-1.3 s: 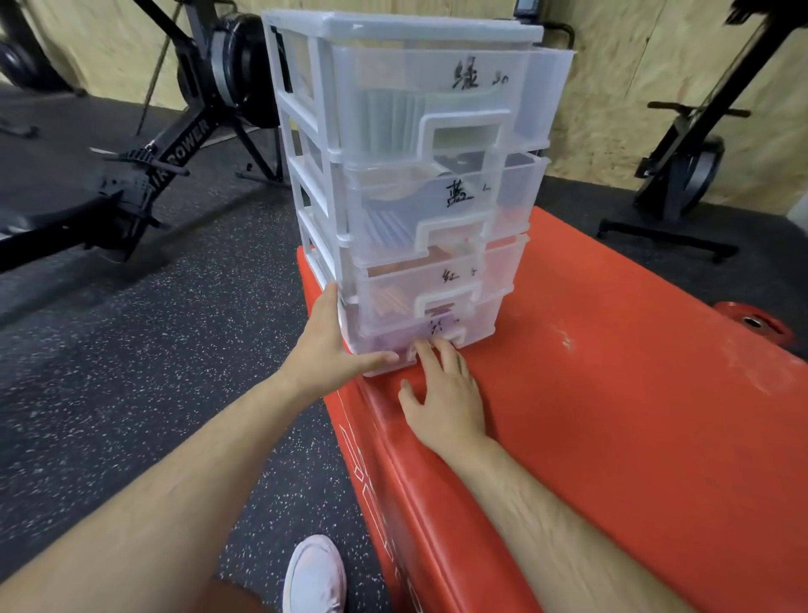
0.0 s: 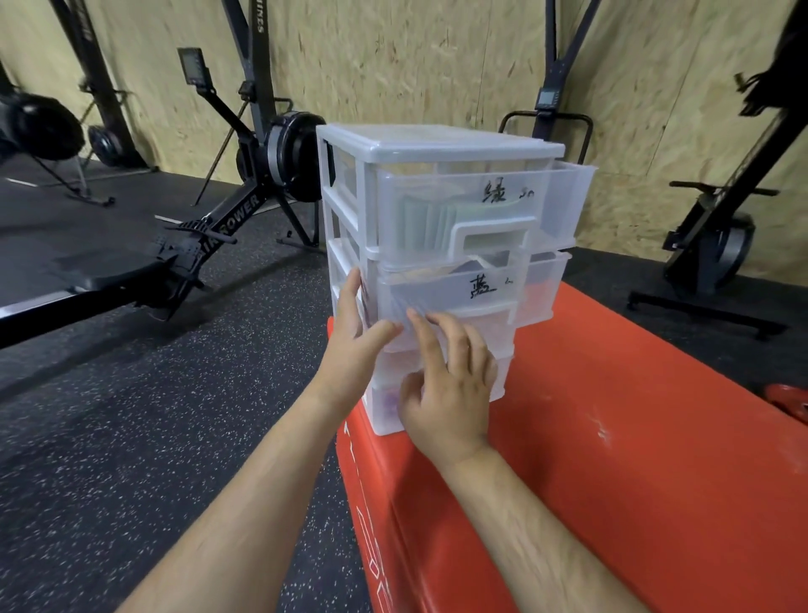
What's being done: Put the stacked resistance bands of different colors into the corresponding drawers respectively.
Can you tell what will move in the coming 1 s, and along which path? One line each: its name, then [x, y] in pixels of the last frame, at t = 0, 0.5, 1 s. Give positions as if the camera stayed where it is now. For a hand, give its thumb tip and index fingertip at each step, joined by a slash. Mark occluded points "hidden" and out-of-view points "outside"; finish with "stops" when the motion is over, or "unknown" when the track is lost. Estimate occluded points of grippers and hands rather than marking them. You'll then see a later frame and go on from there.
translucent drawer with green bands: [477, 216] [479, 215] [461, 197]
translucent drawer with blue bands: [467, 296] [424, 283] [424, 283]
left hand: [405, 326]/[377, 271] [379, 255]/[336, 218] [409, 210]/[382, 208]
right hand: [420, 381]/[419, 312] [451, 315]/[436, 252] [442, 259]/[420, 194]

